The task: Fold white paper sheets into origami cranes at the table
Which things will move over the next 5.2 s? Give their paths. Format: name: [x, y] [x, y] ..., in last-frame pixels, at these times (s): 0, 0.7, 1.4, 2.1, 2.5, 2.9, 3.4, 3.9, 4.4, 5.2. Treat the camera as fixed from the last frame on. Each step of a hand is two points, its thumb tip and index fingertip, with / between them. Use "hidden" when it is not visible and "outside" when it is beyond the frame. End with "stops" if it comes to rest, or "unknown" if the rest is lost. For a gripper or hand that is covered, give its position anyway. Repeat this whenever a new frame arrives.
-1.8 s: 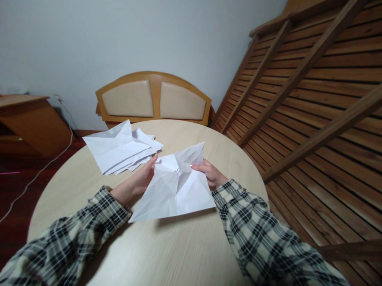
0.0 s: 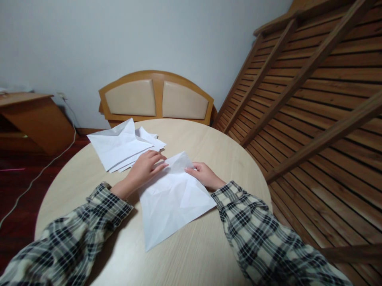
creased white paper sheet: [174, 197] [152, 164] [132, 158] [116, 152] [120, 154] stops
left hand: [167, 164]/[164, 165] [131, 143]/[130, 150] unknown
right hand: [184, 170]/[183, 173] [185, 169]/[188, 171] [185, 166]/[188, 168] [187, 165]/[187, 168] [193, 165]/[190, 161] [182, 171]/[186, 161] stops

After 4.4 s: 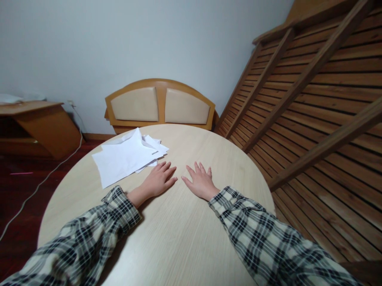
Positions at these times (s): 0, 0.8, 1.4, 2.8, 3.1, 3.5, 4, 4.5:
creased white paper sheet: [124, 159] [124, 159] [117, 161] [172, 177] [174, 178] [173, 177] [172, 173] [174, 173]
left hand: [176, 179]/[175, 168] [151, 163]/[150, 153] [138, 154]/[142, 152] [165, 175]/[170, 174] [164, 176]/[169, 176] [164, 175]/[169, 174] [155, 173]/[163, 174] [153, 174]/[161, 174]
right hand: [182, 177]/[187, 166] [184, 177]/[187, 167] [183, 178]/[188, 167] [191, 177]/[185, 171] [192, 178]/[186, 173] [192, 178]/[186, 176] [192, 175]/[186, 176] [194, 174]/[189, 176]

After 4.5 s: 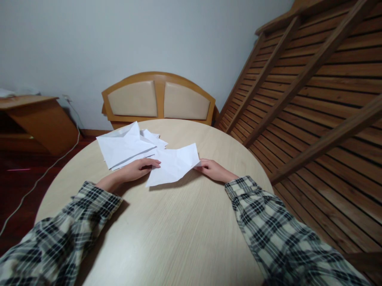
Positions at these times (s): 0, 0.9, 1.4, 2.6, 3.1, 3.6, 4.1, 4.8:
left hand: [152, 169]/[161, 168] [154, 169]/[159, 167] [156, 167]/[158, 167] [158, 166]/[151, 169] [169, 173]/[173, 169] [176, 182]/[180, 172] stops
right hand: [195, 168]/[189, 170] [196, 164]/[191, 168] [196, 168]/[193, 169] [196, 164]/[203, 169] [196, 166]/[202, 169] [197, 164]/[194, 161] [194, 173]/[182, 172] [196, 173]/[184, 173]

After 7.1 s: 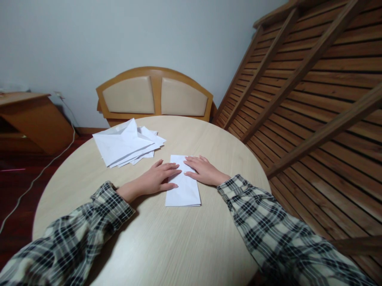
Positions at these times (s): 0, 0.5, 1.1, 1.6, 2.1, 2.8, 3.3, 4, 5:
creased white paper sheet: [183, 180] [183, 183] [183, 183] [176, 172] [173, 169] [174, 165] [177, 168] [177, 166] [181, 171]
left hand: [177, 187]/[182, 173] [176, 191]/[179, 168] [177, 190]/[178, 168] [173, 174]/[168, 161] [165, 167]/[166, 160] [168, 172]/[175, 167] [169, 173]/[175, 167] [174, 177]/[177, 167] [175, 181]/[181, 170]
right hand: [184, 174]/[181, 163] [183, 178]/[179, 166] [186, 170]/[179, 167] [184, 183]/[179, 176] [185, 187]/[180, 180] [190, 172]/[187, 172] [189, 184]/[185, 174] [192, 166]/[191, 170] [194, 163]/[189, 162]

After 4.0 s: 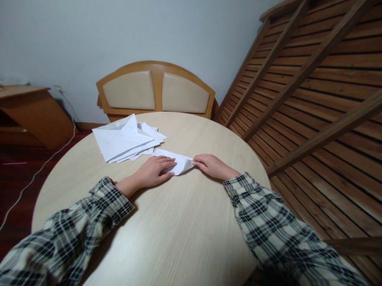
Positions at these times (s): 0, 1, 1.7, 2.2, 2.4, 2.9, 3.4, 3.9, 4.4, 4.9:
left hand: [174, 174]/[178, 163] [175, 177]/[181, 167] [174, 178]/[184, 173] [174, 178]/[182, 175] [174, 177]/[181, 174] [176, 178]/[182, 174] [182, 179]/[181, 171] stops
right hand: [193, 163]/[192, 167] [195, 160]/[190, 159] [192, 164]/[191, 163] [192, 164]/[189, 165] [192, 165]/[188, 165] [192, 165]/[188, 165] [185, 171]/[184, 157] [188, 166]/[194, 150] [193, 160]/[199, 149] [199, 157]/[201, 149]

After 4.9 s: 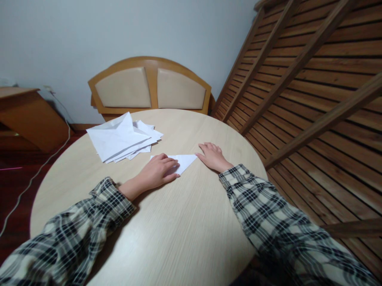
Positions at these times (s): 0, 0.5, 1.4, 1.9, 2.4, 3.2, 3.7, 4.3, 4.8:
creased white paper sheet: [180, 164] [180, 163] [180, 161] [179, 161] [171, 154] [173, 149] [175, 151] [179, 157] [181, 162]
left hand: [180, 176]/[180, 168] [179, 176]/[180, 167] [179, 176]/[180, 167] [180, 178]/[177, 167] [168, 163]/[170, 164] [163, 151]/[164, 150] [166, 153]/[167, 149] [160, 150]/[157, 147] [163, 156]/[166, 147]
right hand: [196, 153]/[198, 145] [200, 148]/[196, 147] [195, 152]/[197, 154] [192, 151]/[193, 150] [192, 147]/[191, 148] [191, 149]/[191, 143] [190, 150]/[194, 151] [192, 150]/[194, 151] [192, 153]/[193, 155]

